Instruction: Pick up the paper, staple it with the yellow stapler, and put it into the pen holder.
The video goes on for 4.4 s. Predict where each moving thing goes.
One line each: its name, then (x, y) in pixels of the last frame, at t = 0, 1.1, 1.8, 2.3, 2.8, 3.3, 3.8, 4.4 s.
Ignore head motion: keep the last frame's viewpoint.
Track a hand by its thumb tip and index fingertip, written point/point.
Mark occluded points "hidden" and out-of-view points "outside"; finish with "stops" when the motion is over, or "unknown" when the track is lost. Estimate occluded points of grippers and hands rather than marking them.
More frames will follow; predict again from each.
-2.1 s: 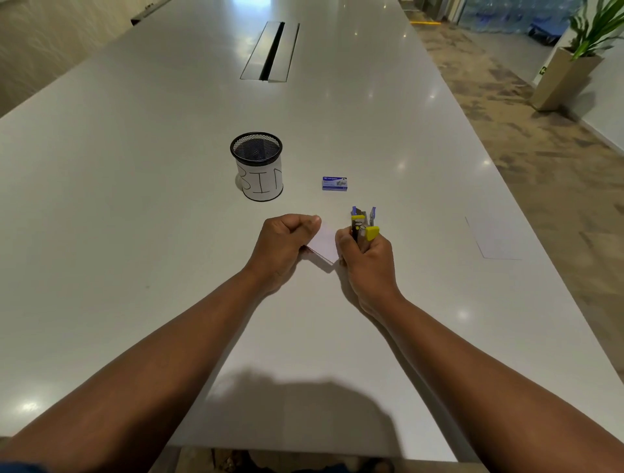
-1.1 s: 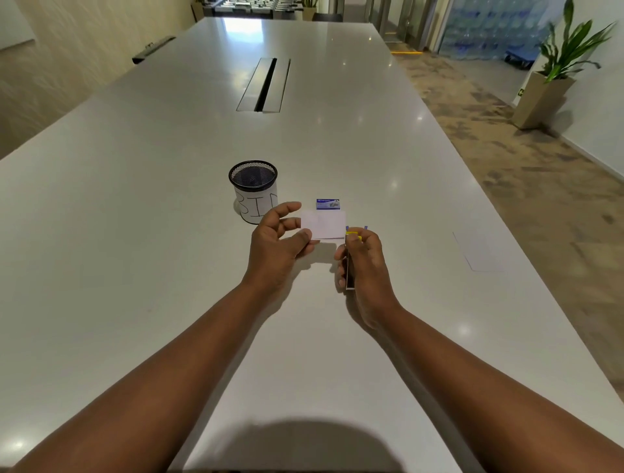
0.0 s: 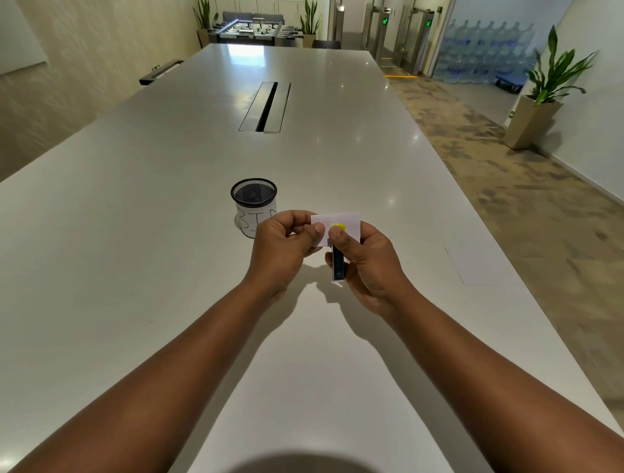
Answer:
small white paper: (335, 226) (322, 231) (326, 231) (333, 227) (330, 230) (327, 230) (333, 231) (333, 229)
yellow stapler: (338, 254) (394, 247) hidden hidden hidden hidden hidden hidden
left hand: (320, 226)/(318, 219) (310, 231)/(306, 228) (311, 230)/(307, 227) (323, 213)/(315, 212) (316, 232)/(306, 221) (310, 234)/(323, 226) (315, 234)/(328, 227) (311, 226)/(324, 217)
right hand: (333, 228)/(325, 222) (383, 239)/(396, 250) (367, 239)/(379, 215) (341, 238)/(339, 239) (348, 230)/(341, 229) (350, 233)/(343, 227) (353, 229)/(347, 227) (351, 230)/(348, 224)

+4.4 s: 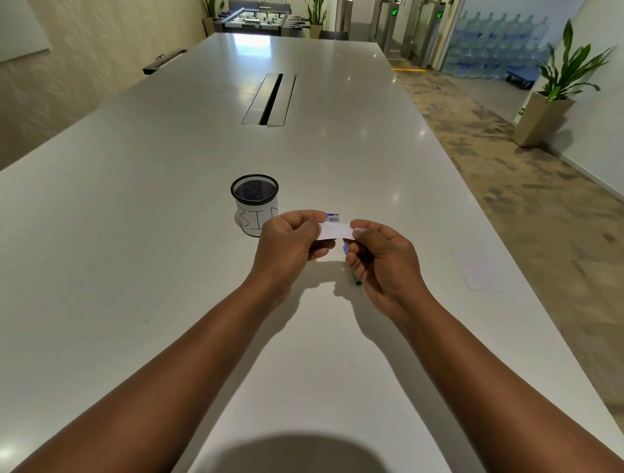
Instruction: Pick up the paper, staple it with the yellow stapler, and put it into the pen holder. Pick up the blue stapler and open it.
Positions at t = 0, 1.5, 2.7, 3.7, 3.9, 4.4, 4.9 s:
small white paper: (335, 231) (336, 240) (332, 232) (255, 184) hidden hidden hidden
left hand: (312, 227)/(326, 218) (336, 239)/(329, 230) (315, 238)/(306, 228) (302, 247)/(296, 254) (302, 247)/(297, 255) (300, 248)/(299, 256) (299, 253)/(297, 261)
right hand: (354, 233)/(351, 226) (353, 248)/(348, 233) (353, 239)/(352, 234) (272, 178)/(265, 180) (273, 187)/(267, 191) (337, 218)/(328, 213) (350, 273)/(356, 253)

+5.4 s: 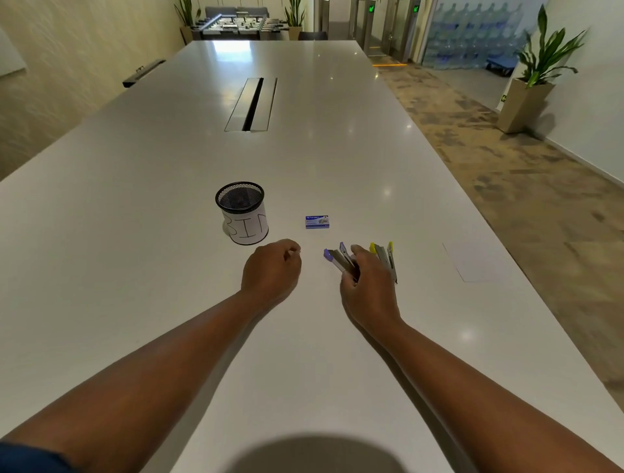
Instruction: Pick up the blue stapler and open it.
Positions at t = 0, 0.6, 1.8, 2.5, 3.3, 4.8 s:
blue stapler: (343, 262) (336, 254) (340, 272) (341, 275) (327, 291) (332, 288)
left hand: (290, 251)/(298, 253) (327, 250)/(333, 244) (318, 239)/(321, 259) (316, 243)/(315, 242) (319, 254)/(323, 234) (315, 253)/(323, 247)
right hand: (353, 272)/(348, 266) (335, 259)/(331, 249) (350, 246)/(349, 257) (353, 285)/(353, 290) (324, 279)/(324, 251) (332, 280)/(329, 256)

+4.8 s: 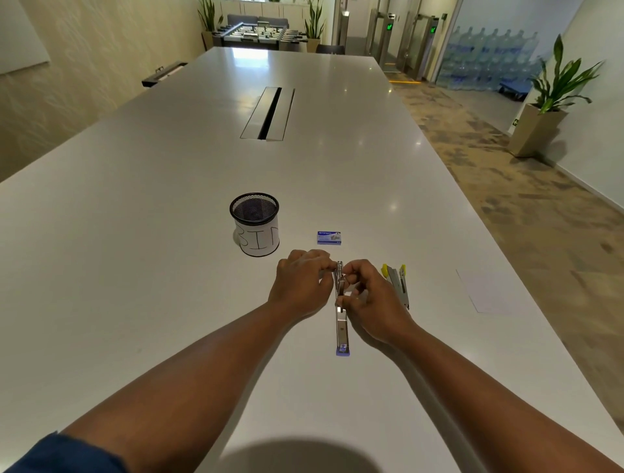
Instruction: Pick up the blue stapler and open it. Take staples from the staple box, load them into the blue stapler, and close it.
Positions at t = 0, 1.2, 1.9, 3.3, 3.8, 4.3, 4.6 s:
left hand: (326, 271)/(334, 265) (328, 244)/(326, 225) (330, 241)/(332, 236) stops
right hand: (342, 301)/(341, 276) (346, 248)/(347, 230) (341, 245)/(342, 236) (339, 236)/(355, 240) (346, 243)/(352, 244) (350, 237)/(349, 238) (345, 239)/(345, 238)

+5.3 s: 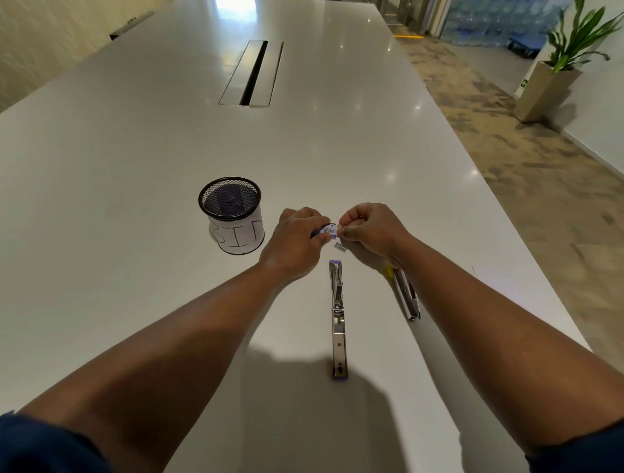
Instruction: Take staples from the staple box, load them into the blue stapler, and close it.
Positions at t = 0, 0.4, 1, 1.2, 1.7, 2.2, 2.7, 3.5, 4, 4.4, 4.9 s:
strip of staples: (340, 247) (340, 247) (340, 244) (344, 241) (337, 259) (335, 267) (338, 269) (341, 276) (341, 275) (340, 277) hidden
left hand: (327, 230)/(331, 222) (327, 231)/(331, 224) (324, 232)/(324, 218) (325, 231)/(332, 226) (327, 253)/(334, 254) (332, 261)/(339, 263) (334, 271)/(342, 273) (337, 272)/(341, 272) (336, 268)/(343, 270) (336, 273)/(341, 275) (337, 287)/(333, 257)
right hand: (342, 232)/(343, 228) (342, 234)/(342, 228) (349, 245)/(350, 242) (351, 250)/(355, 249) (352, 267)/(347, 263) (335, 306)/(343, 307) stops

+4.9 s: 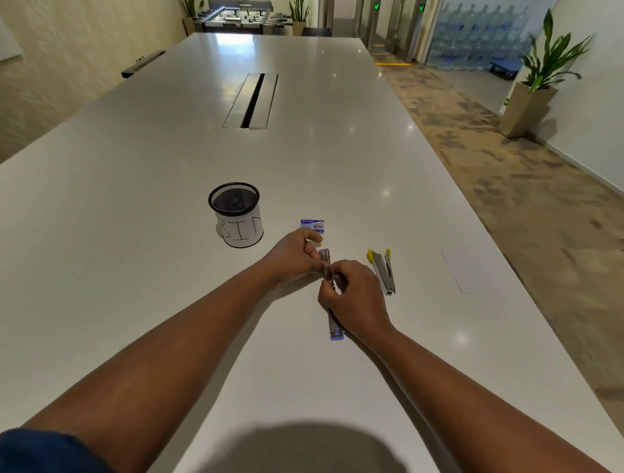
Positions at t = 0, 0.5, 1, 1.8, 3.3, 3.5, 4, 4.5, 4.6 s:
blue stapler: (331, 294) (331, 293) (330, 290) (331, 287) (329, 282) (325, 282) (322, 284) (325, 282) (330, 277)
left hand: (325, 270)/(322, 246) (319, 259)/(323, 254) (318, 256)/(321, 256) (323, 259)/(323, 257) (323, 254)/(327, 264) (319, 253)/(317, 267) (311, 254)/(305, 272) (324, 250)/(318, 268) (318, 242)/(321, 267)
right hand: (327, 283)/(328, 280) (328, 282)/(330, 275) (326, 283)/(326, 285) (321, 283)/(336, 254) (317, 290)/(316, 264) (314, 288)/(319, 272) (311, 287)/(326, 297) (320, 291)/(326, 289) (329, 293)/(331, 290)

